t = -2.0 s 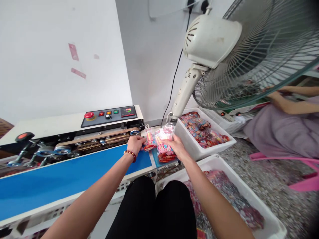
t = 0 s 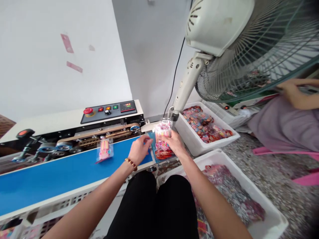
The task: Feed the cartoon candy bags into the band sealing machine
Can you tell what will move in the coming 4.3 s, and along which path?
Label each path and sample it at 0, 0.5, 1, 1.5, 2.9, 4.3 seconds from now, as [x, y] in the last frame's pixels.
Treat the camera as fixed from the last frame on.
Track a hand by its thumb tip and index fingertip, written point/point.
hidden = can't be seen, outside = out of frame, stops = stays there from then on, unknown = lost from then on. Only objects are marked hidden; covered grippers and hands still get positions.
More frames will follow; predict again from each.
left hand: [152, 140]/[151, 143] [154, 133]/[149, 137] [149, 132]/[145, 133] [156, 131]/[152, 132] [151, 134]/[151, 137] [155, 132]/[148, 136]
right hand: [158, 136]/[161, 133] [160, 136]/[162, 132] [161, 137]/[163, 134] [161, 137]/[163, 134] [161, 136]/[165, 135] [165, 136]/[166, 135]

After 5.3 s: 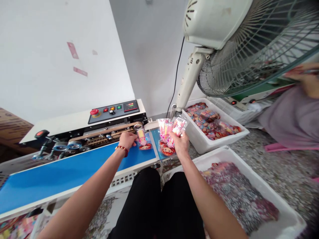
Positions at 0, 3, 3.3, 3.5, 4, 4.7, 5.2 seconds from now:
first stack of cartoon candy bags: [169, 136] [180, 136] [182, 136] [182, 136] [178, 137] [163, 138] [167, 136]
cartoon candy bag: hidden [185, 136] [196, 136] [185, 137] [151, 138] [30, 168] [30, 168]
left hand: [138, 136]/[136, 139] [155, 130]/[155, 131] [155, 128]/[155, 131] [156, 129]/[153, 131] [143, 133]/[141, 136] [155, 133]/[154, 136] [145, 133]/[146, 137]
right hand: [169, 131]/[172, 130] [183, 132]/[185, 131] [183, 133]/[186, 132] [183, 133]/[186, 132] [179, 132]/[181, 131] [162, 133]/[163, 131] [166, 132]/[167, 130]

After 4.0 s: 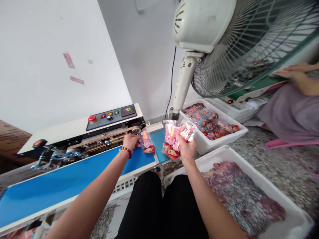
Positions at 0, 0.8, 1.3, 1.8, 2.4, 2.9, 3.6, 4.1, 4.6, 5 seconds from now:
first stack of cartoon candy bags: [176, 139] [162, 141] [166, 138] [162, 142] [167, 140] [162, 142] [165, 147] [158, 148] [159, 145] hidden
cartoon candy bag: [147, 142] [25, 178] [25, 178] [25, 178] hidden hidden hidden hidden hidden hidden
cartoon candy bag: hidden hidden [151, 143] [123, 153] [65, 172] [65, 172] hidden hidden hidden hidden
cartoon candy bag: hidden hidden hidden hidden [149, 143] [114, 152] [114, 152] [114, 152] hidden hidden
cartoon candy bag: hidden hidden hidden hidden hidden hidden [146, 141] [117, 148] [34, 175] [34, 175]
left hand: [142, 136]/[140, 139] [153, 136]/[152, 139] [144, 137]/[145, 140] [126, 144]/[123, 143] [142, 138]/[143, 141] [138, 143]/[138, 145] [147, 137]/[146, 141] [126, 144]/[122, 142] [151, 138]/[151, 142] [143, 137]/[142, 141]
right hand: [177, 134]/[179, 132] [160, 135]/[162, 133] [164, 134]/[166, 132] [161, 136]/[162, 133] [164, 136]/[165, 134] [158, 136]/[159, 136] [161, 140]/[166, 143] [152, 141]/[156, 141] [157, 139]/[159, 138] [163, 137]/[165, 139]

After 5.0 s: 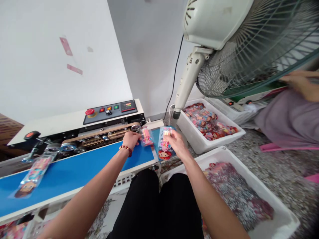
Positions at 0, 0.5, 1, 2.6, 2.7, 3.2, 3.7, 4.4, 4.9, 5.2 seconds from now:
second stack of cartoon candy bags: hidden hidden hidden hidden hidden hidden [182, 180] [203, 164] [175, 138] [171, 136]
cartoon candy bag: [146, 137] [111, 148] [111, 148] hidden hidden hidden hidden hidden hidden hidden
cartoon candy bag: [165, 143] [154, 145] [156, 145] hidden hidden hidden hidden hidden hidden hidden
left hand: [143, 134]/[141, 138] [146, 139]/[145, 140] [154, 139]/[154, 141] unknown
right hand: [164, 136]/[165, 137] [155, 138]/[155, 136] [158, 133]/[159, 136] [191, 190]/[192, 187] [188, 185]/[191, 179] [187, 182]/[186, 179] [182, 182]/[183, 179] [212, 166]/[210, 152] [173, 139]/[170, 131] [168, 134]/[168, 128]

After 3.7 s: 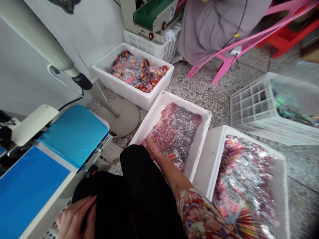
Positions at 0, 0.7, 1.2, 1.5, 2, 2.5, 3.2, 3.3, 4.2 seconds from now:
second stack of cartoon candy bags: [145, 144] [123, 138] [59, 132] [63, 130] [53, 142] [63, 140] [60, 139] [61, 138] [67, 136]
left hand: [95, 207]/[98, 199] [135, 147]/[120, 123] [60, 131]/[62, 120] [59, 134]/[55, 126] [21, 140]/outside [30, 137]/[28, 141] [33, 139]/[40, 146] [32, 141]/[40, 145] outside
right hand: [146, 146]/[146, 142] [128, 138]/[118, 120] [38, 143]/[40, 126] [42, 133]/[49, 120] [41, 146]/[54, 126] [51, 145]/[61, 126] [34, 139]/[46, 119] [36, 136]/[48, 119] [46, 132]/[56, 119]

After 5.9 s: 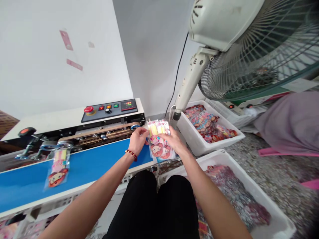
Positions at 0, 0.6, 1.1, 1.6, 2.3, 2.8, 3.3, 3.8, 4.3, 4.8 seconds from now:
cartoon candy bag: hidden hidden [155, 140] [133, 147] [67, 165] [67, 165] hidden hidden hidden hidden
cartoon candy bag: hidden hidden hidden hidden hidden hidden hidden hidden [152, 142] [126, 150]
left hand: [149, 131]/[147, 132] [152, 128]/[147, 126] [152, 134]/[149, 138] [128, 142]/[127, 146] [156, 133]/[152, 128] [157, 131]/[154, 129] [158, 134]/[155, 133] [155, 135]/[153, 139] [147, 135]/[146, 139] [121, 139]/[119, 139]

